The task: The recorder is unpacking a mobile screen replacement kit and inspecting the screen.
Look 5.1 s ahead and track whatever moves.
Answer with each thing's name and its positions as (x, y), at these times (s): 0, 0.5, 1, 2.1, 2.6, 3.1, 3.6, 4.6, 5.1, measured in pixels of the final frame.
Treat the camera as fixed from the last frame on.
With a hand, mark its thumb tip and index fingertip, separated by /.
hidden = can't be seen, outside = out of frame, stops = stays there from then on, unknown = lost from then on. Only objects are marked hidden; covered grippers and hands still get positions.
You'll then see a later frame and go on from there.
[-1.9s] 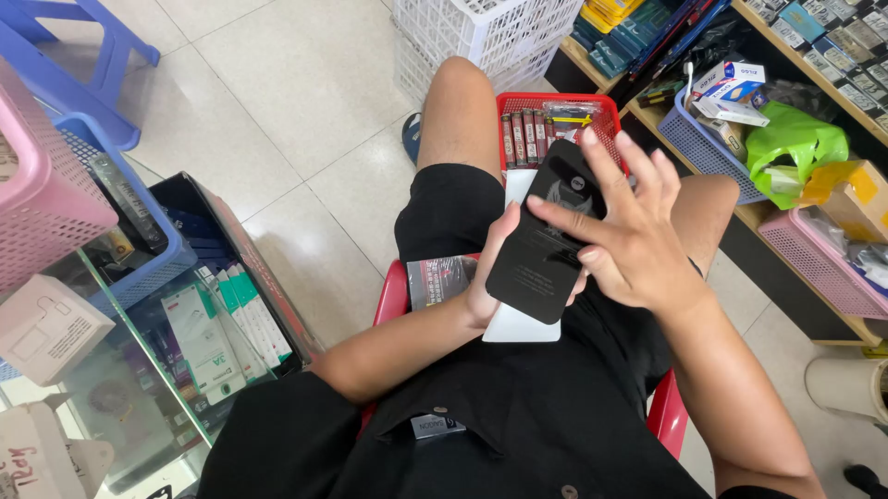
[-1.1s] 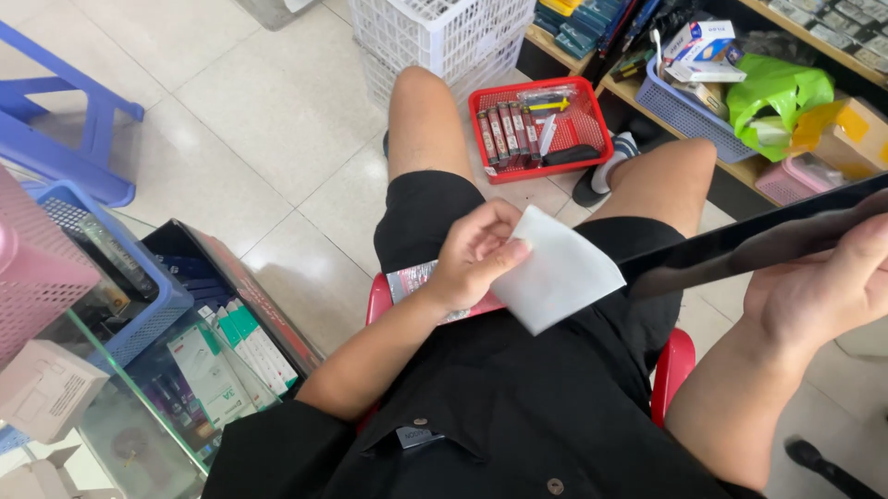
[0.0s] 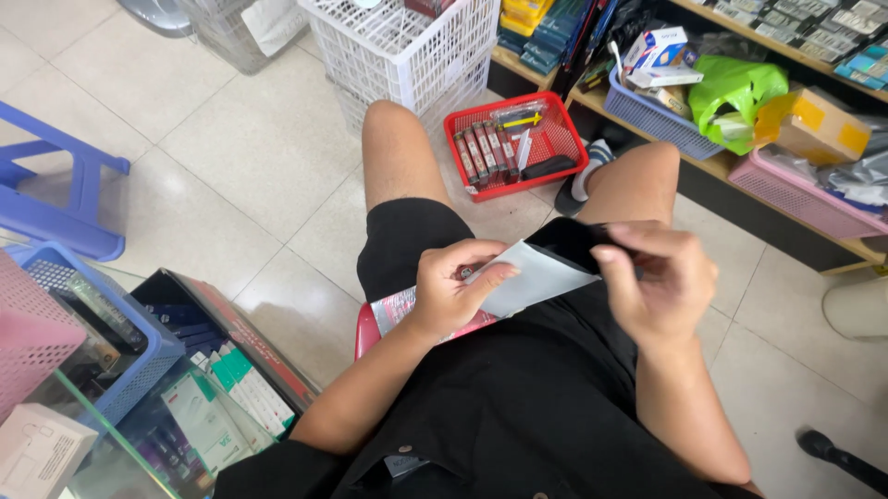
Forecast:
white protective sleeve: (534, 277) (543, 281) (642, 256) (587, 295) hidden hidden hidden hidden hidden
red and black screen box: (423, 316) (423, 316) (455, 306) (547, 297) (532, 280) (535, 285) (536, 287) (535, 276) (525, 243)
left hand: (511, 271)/(508, 254) (526, 288)/(527, 268) (508, 323)/(521, 256) (559, 334)/(575, 238) (538, 324)/(540, 244) (531, 329)/(540, 269) (534, 329)/(541, 272) (529, 321)/(534, 258) (491, 285)/(495, 242)
right hand: (608, 242)/(634, 236) (559, 292)/(570, 263) (702, 256)/(710, 256) (610, 339)/(646, 276) (558, 304)/(563, 264) (558, 324)/(559, 285) (556, 326)/(557, 276) (537, 331)/(533, 269) (566, 252)/(561, 224)

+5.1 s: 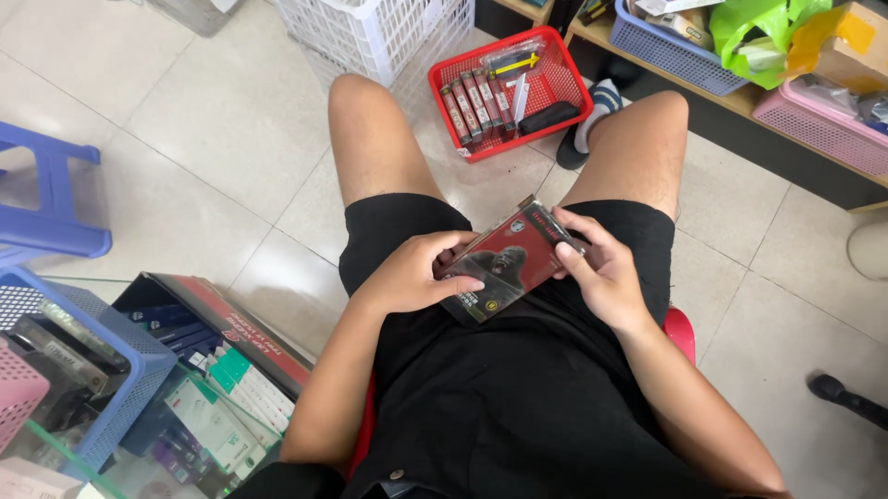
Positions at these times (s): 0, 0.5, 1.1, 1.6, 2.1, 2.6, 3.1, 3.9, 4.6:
red and black screen box: (508, 262) outside outside outside outside outside outside stops
small black pouch: (548, 118) (548, 118) (548, 118) (548, 118) (548, 118) (548, 118) (547, 106) (517, 88) (496, 98)
left hand: (479, 293)/(483, 241) (495, 183)/(485, 133) (552, 59)/(574, 14) outside outside outside (541, 1)/outside (533, 40)/(541, 20) (535, 58)/(536, 53)
right hand: (561, 247)/(556, 213) (591, 172)/(603, 148) (565, 77)/(554, 72) (555, 13)/outside (532, 61)/(544, 36) (521, 84)/(525, 77) (557, 94)/(550, 84) (524, 69)/(519, 68) (487, 99)/(485, 93)

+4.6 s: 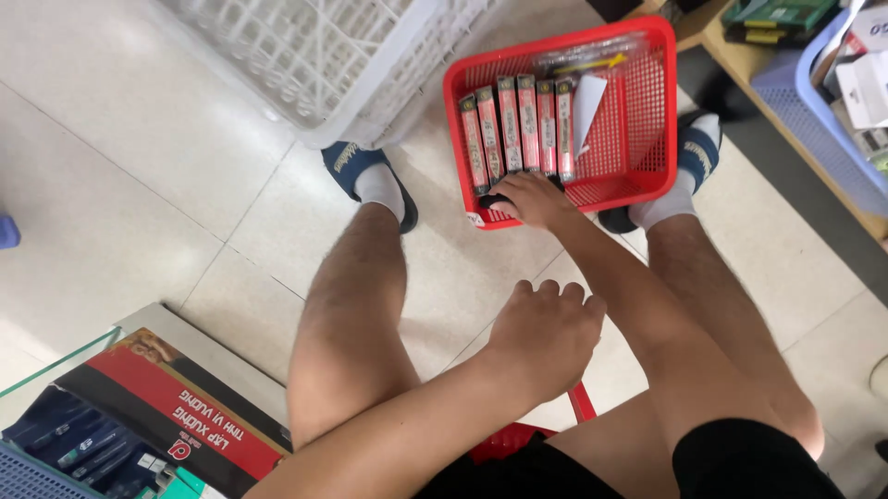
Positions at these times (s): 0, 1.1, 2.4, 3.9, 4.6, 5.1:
small black pouch: (511, 197) (525, 263) stops
left hand: (576, 341)/(578, 316) (620, 310)/(615, 271) outside outside outside outside
right hand: (498, 208)/(496, 193) outside outside outside outside outside

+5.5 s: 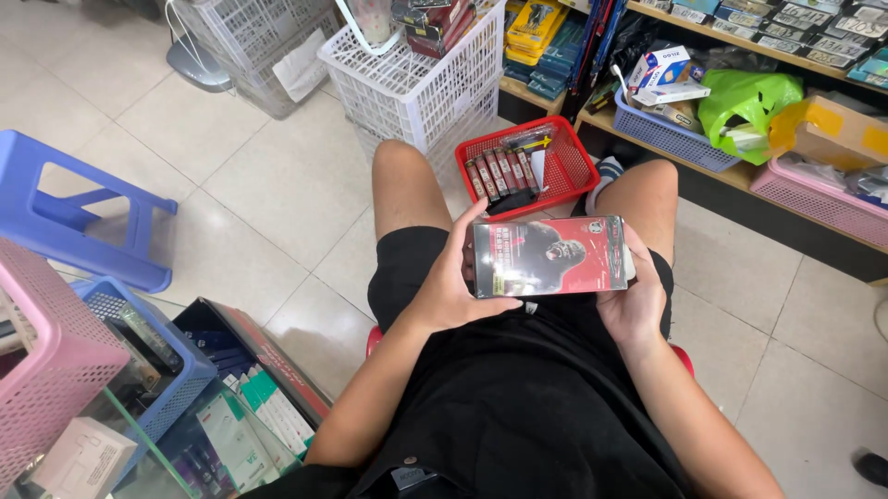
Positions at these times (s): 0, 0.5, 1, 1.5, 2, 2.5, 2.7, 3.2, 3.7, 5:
red and black screen box: (547, 256) (559, 270) (530, 237) (481, 227) (414, 217) (397, 249) (401, 267) (419, 291) (428, 289) (419, 292)
stack of white sleeves: hidden hidden (592, 288) (590, 280) (580, 272) (601, 310) (578, 320) (580, 322) (590, 326) (598, 337)
white protective sleeve: hidden hidden hidden hidden hidden hidden hidden hidden (617, 324) (544, 356)
black glass screen panel: hidden hidden hidden hidden hidden hidden hidden hidden (688, 341) (625, 290)
left hand: (516, 311)/(487, 200) (575, 324)/(547, 204) (509, 294)/(505, 152) (434, 274)/(425, 145) (336, 240)/(348, 155) (313, 269)/(329, 180) (354, 295)/(356, 222) (379, 292)/(384, 264) (398, 285)/(395, 258) (544, 374)/(600, 345)
right hand: (626, 247)/(613, 220) (623, 238)/(571, 230) (637, 257)/(574, 248) (603, 277)/(576, 262) (619, 276)/(591, 260) (650, 312)/(633, 293) (617, 333)/(625, 314) (625, 352)/(660, 320) (675, 333)/(691, 307) (619, 307)/(621, 272)

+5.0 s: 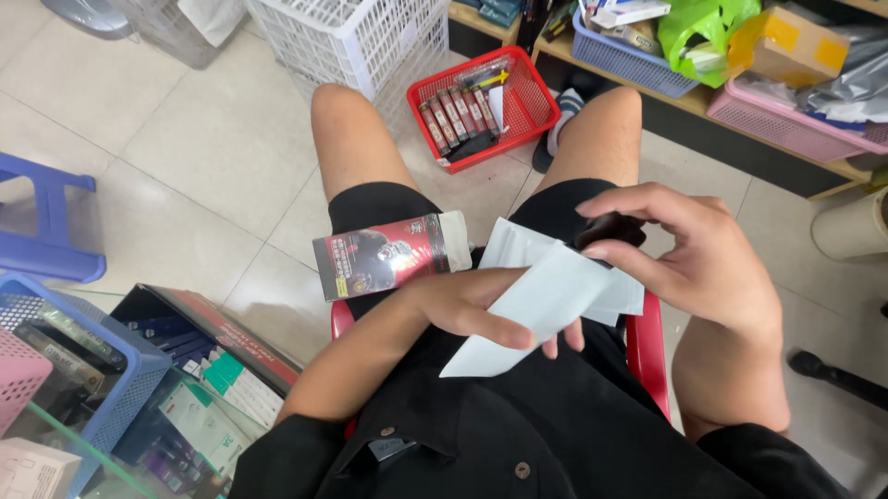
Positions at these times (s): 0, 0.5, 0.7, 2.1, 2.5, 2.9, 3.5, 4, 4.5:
white protective sleeve: (527, 312) (491, 274) (473, 272) (430, 244) (435, 246) (453, 266) (498, 240) (502, 252) (515, 246)
black glass screen panel: (608, 233) (541, 268) (510, 266) (460, 238) (470, 251) (495, 259) (606, 198) (534, 193) hidden
left hand: (530, 333)/(583, 293) (477, 266)/(543, 260) (465, 269)/(546, 275) (418, 237)/(490, 257) (422, 249)/(506, 259) (449, 263)/(514, 269) (495, 247)/(491, 241) (493, 253)/(491, 241) (486, 248)/(485, 230)
right hand: (601, 252)/(603, 214) (571, 217)/(558, 193) (528, 214)/(514, 189) (484, 289)/(440, 231) (496, 243)/(448, 185) (510, 227)/(512, 180) (685, 180)/(714, 174) (543, 207)/(552, 174) (528, 252)/(530, 224)

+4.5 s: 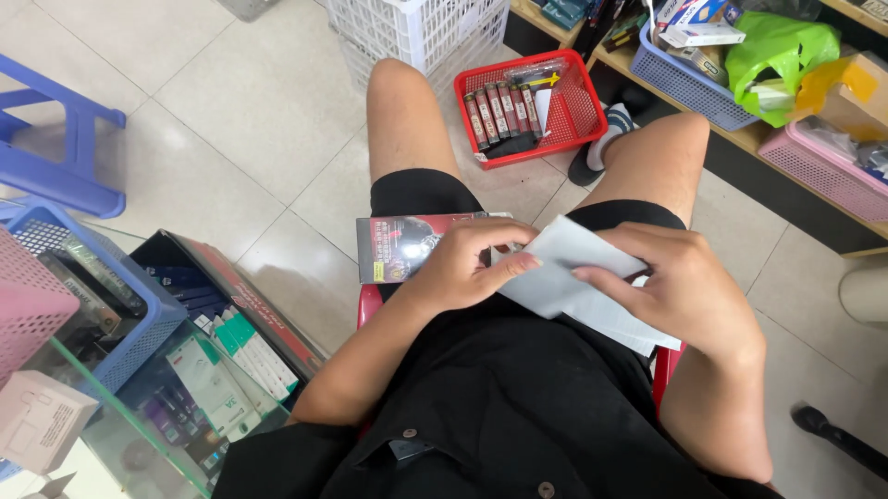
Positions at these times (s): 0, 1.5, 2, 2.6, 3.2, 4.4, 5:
red and black screen box: (413, 247) (490, 237) (522, 265) (468, 267) (427, 286) (480, 259) (480, 259)
white protective sleeve: (566, 266) (586, 233) (584, 259) hidden hidden hidden hidden
white protective sleeve: hidden hidden hidden hidden (628, 291) (587, 280) (563, 301)
left hand: (535, 263)/(535, 244) (530, 271)/(548, 188) (548, 318)/(556, 197) (521, 314)/(557, 220) (545, 301)/(554, 241) (516, 325)/(581, 265) (547, 340)/(596, 288)
right hand: (581, 275)/(587, 246) (588, 254)/(618, 218) (661, 264)/(621, 212) (612, 289)/(615, 234) (634, 274)/(641, 277) (643, 262)/(658, 242) (636, 298)/(640, 284)

